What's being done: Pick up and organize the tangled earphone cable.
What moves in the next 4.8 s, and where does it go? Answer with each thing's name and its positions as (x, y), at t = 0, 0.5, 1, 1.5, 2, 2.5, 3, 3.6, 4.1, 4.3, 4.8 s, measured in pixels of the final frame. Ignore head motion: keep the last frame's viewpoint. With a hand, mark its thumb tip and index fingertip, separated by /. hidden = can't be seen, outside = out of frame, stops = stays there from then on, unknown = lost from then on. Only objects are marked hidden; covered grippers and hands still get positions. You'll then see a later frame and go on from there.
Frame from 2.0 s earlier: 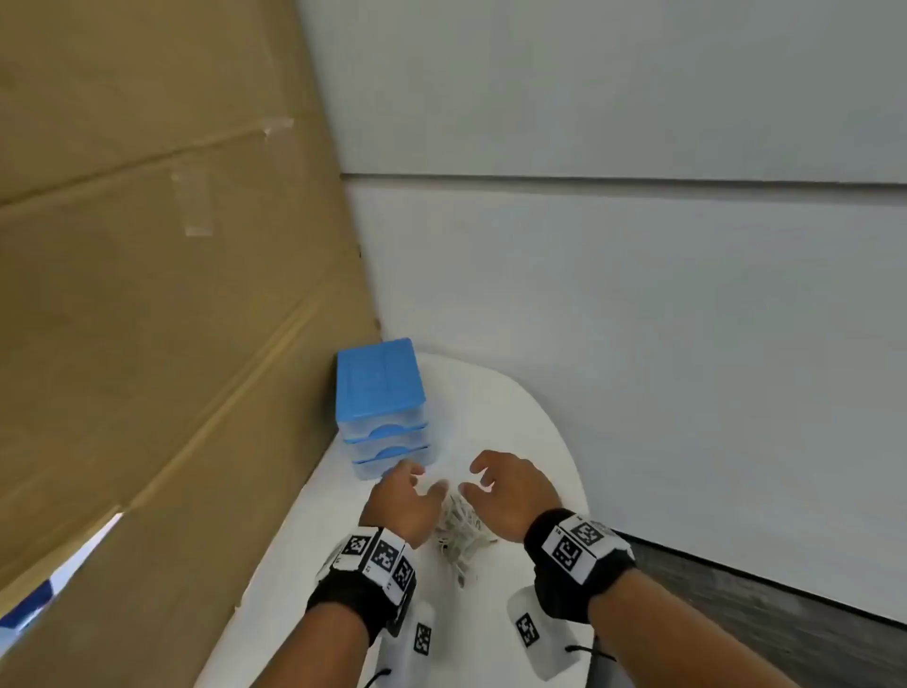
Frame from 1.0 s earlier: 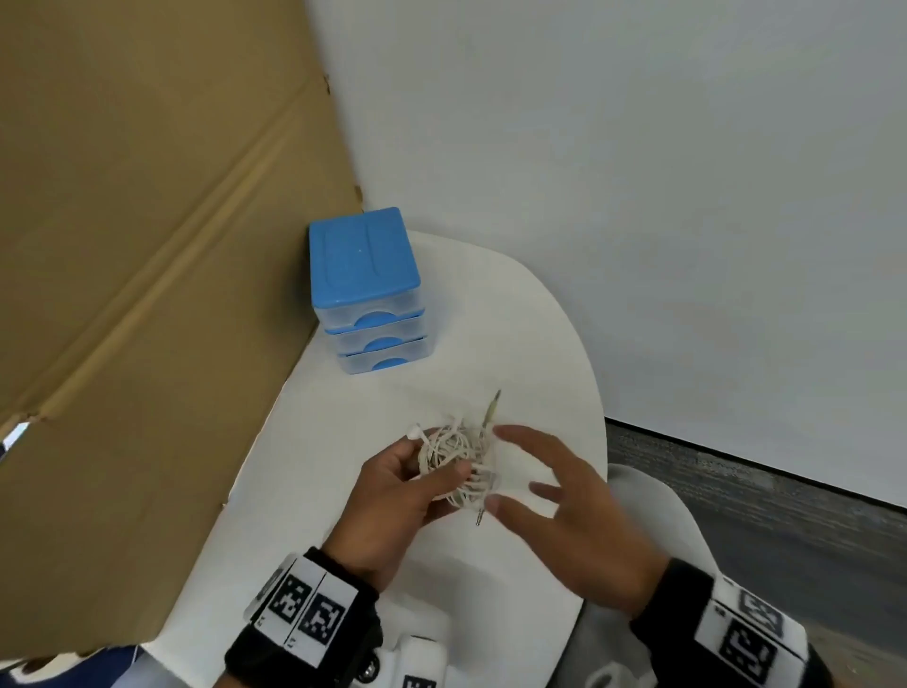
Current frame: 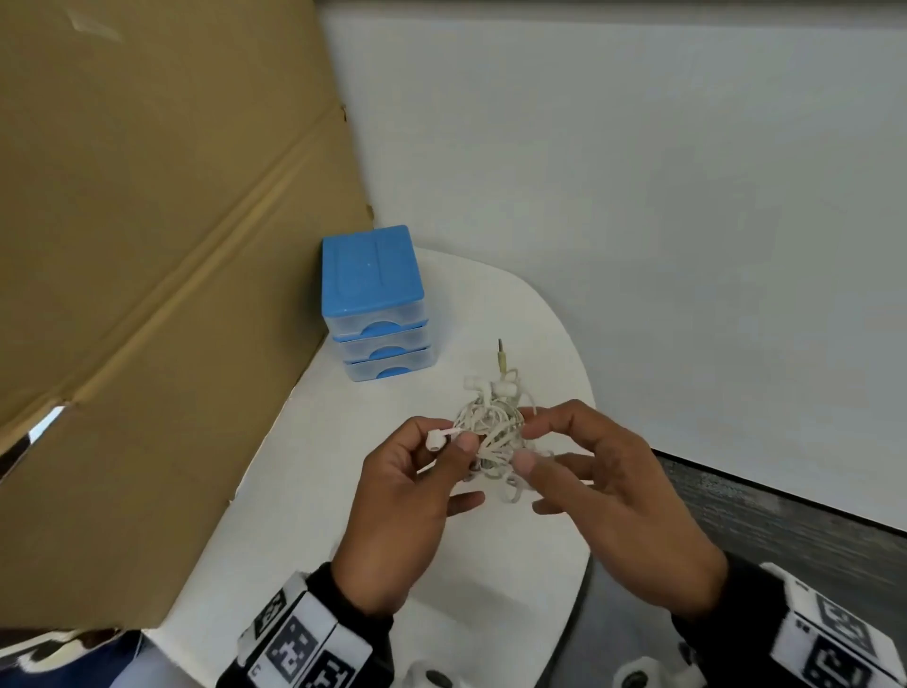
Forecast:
tangled white earphone cables: (493, 428) (504, 435) (496, 436) (503, 435) (511, 449) (487, 416) (479, 420) (495, 439) (497, 445) (512, 458) (509, 514)
left hand: (467, 437)/(471, 433) (496, 462)/(493, 449) (493, 472)/(497, 437) (496, 465)/(502, 442) (491, 442)/(489, 440) (469, 452)/(490, 430) (457, 444)/(485, 426) (524, 483)/(505, 459) (507, 466)/(505, 443) (499, 480)/(525, 474) (484, 473)/(516, 496)
right hand: (515, 460)/(519, 446) (519, 482)/(519, 447) (519, 462)/(505, 423) (517, 473)/(515, 439) (537, 442)/(537, 448) (580, 400)/(560, 413) (551, 428)/(552, 451) (524, 460)/(511, 464) (514, 473)/(528, 382) (505, 491)/(494, 424) (550, 472)/(544, 483)

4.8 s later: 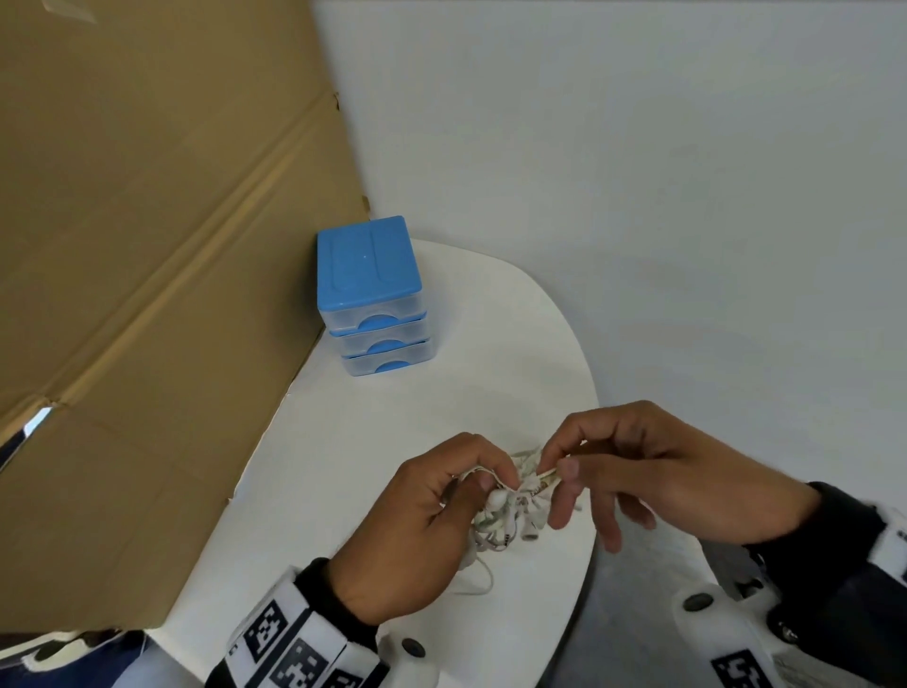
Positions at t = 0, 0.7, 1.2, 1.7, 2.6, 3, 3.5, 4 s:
tangled white earphone cables: (510, 511) (502, 514) (477, 507) (480, 477) (491, 489) (487, 482) (466, 486) (492, 507)
left hand: (484, 469)/(517, 492) (535, 507)/(511, 497) (501, 474)/(497, 478) (482, 439)/(487, 434) (479, 439)/(494, 466) (476, 431)/(486, 459) (452, 433)/(473, 443) (488, 457)/(525, 473)
right hand: (552, 467)/(545, 479) (575, 406)/(577, 413) (566, 402)/(552, 388) (529, 451)/(531, 449) (530, 453)/(537, 468) (548, 461)/(558, 454) (584, 371)/(557, 371) (534, 448)/(505, 425)

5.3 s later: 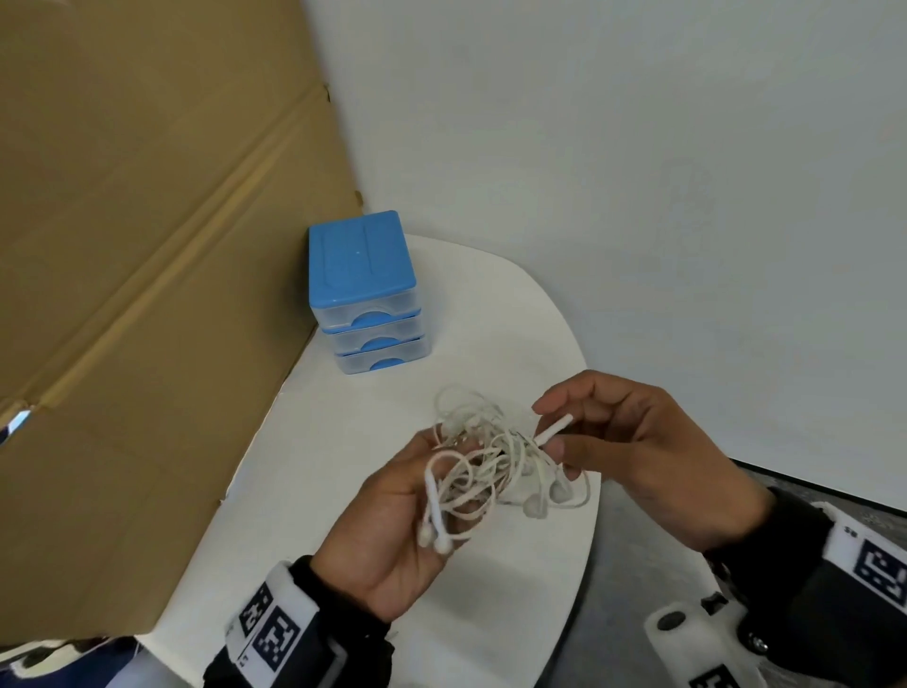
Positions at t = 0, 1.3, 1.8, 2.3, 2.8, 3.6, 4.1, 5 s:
tangled white earphone cables: (489, 465) (502, 451) (490, 460) (493, 482) (477, 495) (471, 417) (493, 430) (511, 448)
left hand: (487, 464)/(487, 438) (486, 451)/(456, 425) (481, 452)/(449, 433) (474, 471)/(515, 452) (476, 479)/(490, 450) (472, 440)/(473, 419) (492, 459)/(497, 435) (522, 479)/(522, 468)
right hand: (545, 450)/(539, 417) (538, 466)/(528, 384) (529, 456)/(508, 408) (535, 443)/(530, 450) (604, 349)/(617, 395) (521, 446)/(523, 455) (522, 474)/(525, 490) (533, 456)/(538, 454)

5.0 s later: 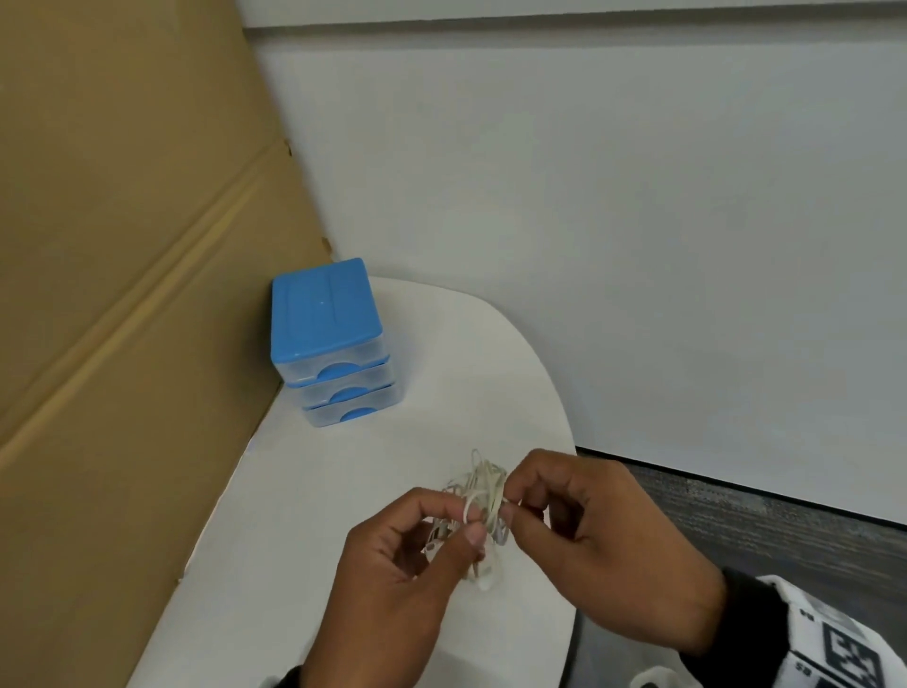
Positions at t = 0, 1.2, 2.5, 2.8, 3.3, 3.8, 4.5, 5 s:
tangled white earphone cables: (478, 508) (436, 514) (459, 496) (466, 504) (461, 500) (477, 492) (478, 501) (473, 514)
left hand: (491, 542)/(489, 530) (438, 523)/(432, 513) (477, 546)/(454, 487) (492, 560)/(468, 480) (485, 542)/(474, 495) (485, 532)/(481, 514) (497, 548)/(511, 538) (490, 542)/(484, 509)
right hand: (501, 515)/(505, 513) (593, 375)/(573, 392) (486, 506)/(485, 519) (484, 513)/(486, 540) (478, 521)/(482, 549) (482, 517)/(471, 541) (491, 515)/(492, 506) (497, 518)/(501, 512)

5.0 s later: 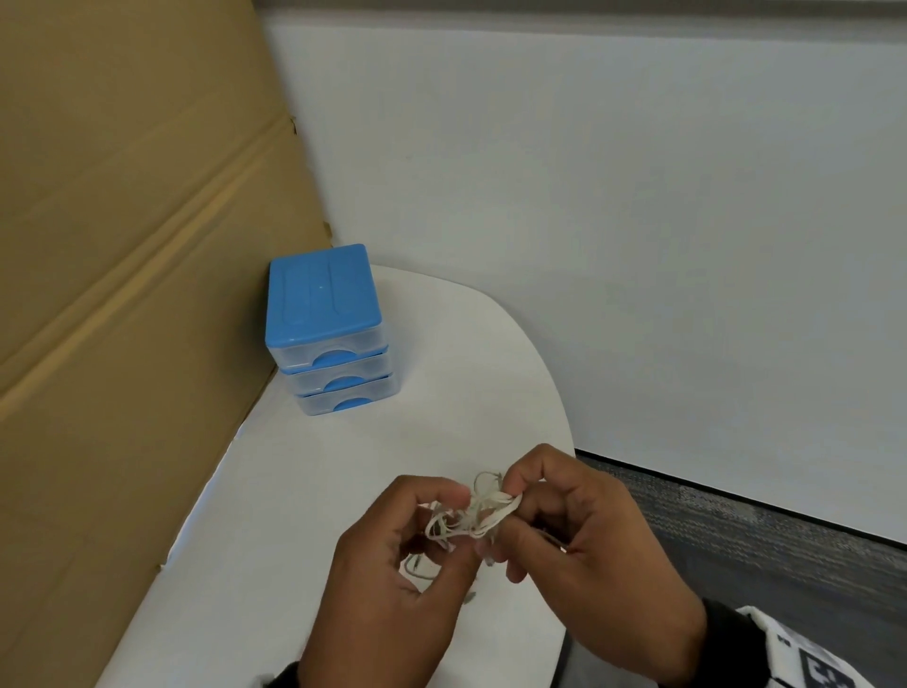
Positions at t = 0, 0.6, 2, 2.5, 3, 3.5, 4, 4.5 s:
tangled white earphone cables: (471, 516) (442, 535) (498, 514) (474, 519) (438, 535) (469, 532) (479, 550) (465, 543)
left hand: (487, 546)/(483, 512) (465, 529)/(464, 505) (480, 553)/(467, 560) (439, 551)/(411, 550) (436, 561)/(436, 539) (444, 511)/(453, 536) (458, 507)/(474, 524) (465, 520)/(471, 519)
right hand: (496, 521)/(502, 516) (455, 578)/(423, 515) (572, 390)/(624, 445) (737, 307)/(654, 394) (668, 339)/(631, 397) (528, 456)/(529, 417) (495, 499)/(484, 484) (489, 512)/(486, 519)

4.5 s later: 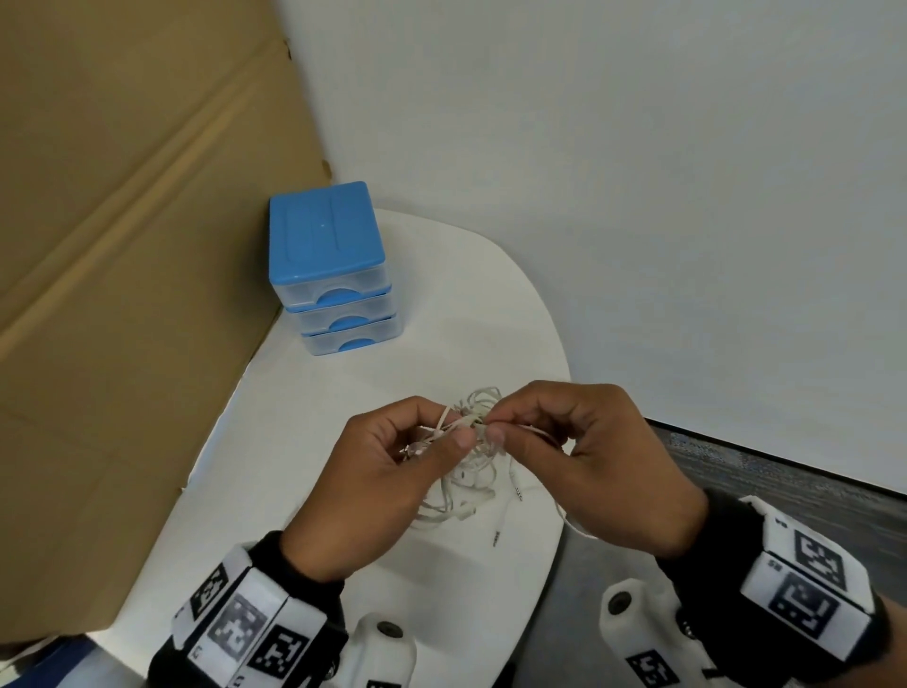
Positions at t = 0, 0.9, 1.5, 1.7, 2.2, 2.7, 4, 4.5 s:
tangled white earphone cables: (468, 457) (476, 382) (495, 406) (493, 412) (494, 471) (488, 463) (501, 497) (498, 482)
left hand: (468, 435)/(473, 437) (491, 482)/(500, 381) (524, 517)/(512, 389) (509, 498)/(511, 393) (475, 431)/(465, 467) (464, 411)/(452, 450) (485, 453)/(462, 488) (479, 446)/(463, 480)
right hand: (490, 430)/(488, 436) (503, 427)/(471, 398) (527, 390)/(513, 377) (517, 406)/(506, 394) (502, 423)/(496, 425) (509, 420)/(536, 442) (508, 461)/(505, 463) (650, 300)/(646, 282)

